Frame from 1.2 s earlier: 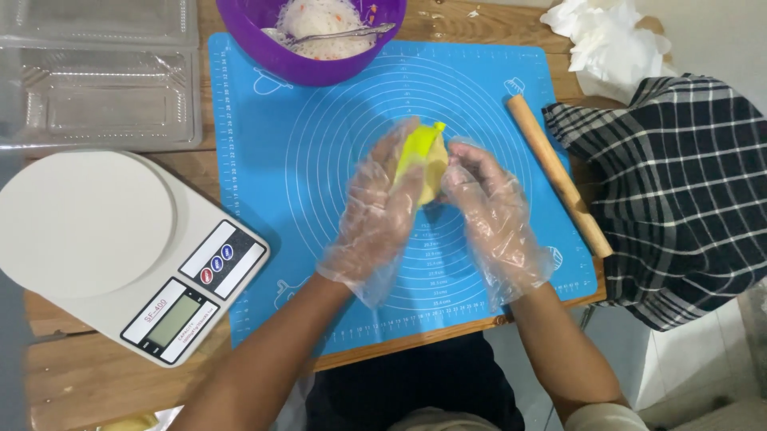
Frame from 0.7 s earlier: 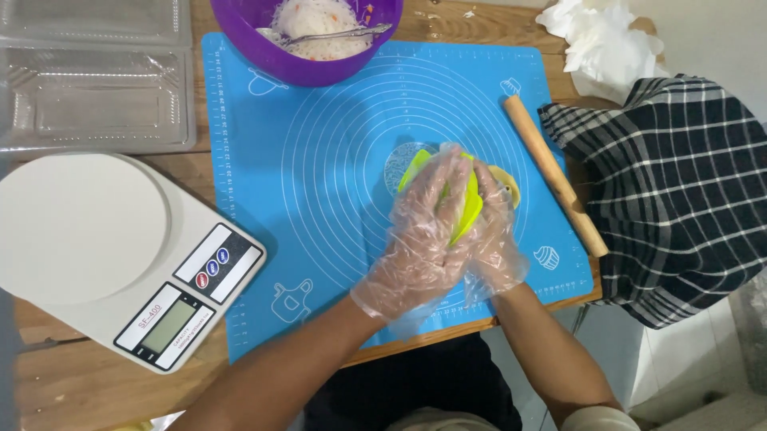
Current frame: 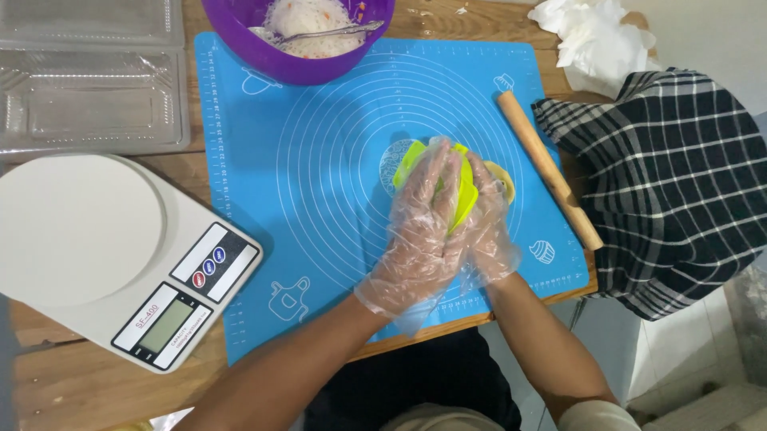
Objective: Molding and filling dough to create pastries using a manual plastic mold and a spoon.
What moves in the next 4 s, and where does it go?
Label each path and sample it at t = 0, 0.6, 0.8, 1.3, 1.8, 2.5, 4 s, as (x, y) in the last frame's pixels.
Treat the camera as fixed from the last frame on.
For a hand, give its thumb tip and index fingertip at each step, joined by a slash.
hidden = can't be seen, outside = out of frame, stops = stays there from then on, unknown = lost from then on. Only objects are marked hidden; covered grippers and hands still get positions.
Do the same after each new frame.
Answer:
lime green plastic pastry mold: (441, 182) (450, 172) (427, 151) (407, 156) (406, 188) hidden hidden
yellow crescent pastry: hidden hidden (448, 163) (477, 193) (476, 275) (273, 418) outside
left hand: (420, 204)/(429, 160) (466, 200)/(438, 137) (436, 180)/(406, 120) (386, 131)/(373, 105) (397, 291)/(367, 230) outside/(263, 411) outside
right hand: (464, 155)/(456, 163) (454, 158)/(440, 149) (471, 155)/(447, 140) (496, 159)/(485, 147) (504, 252)/(476, 232) outside/(266, 397) outside

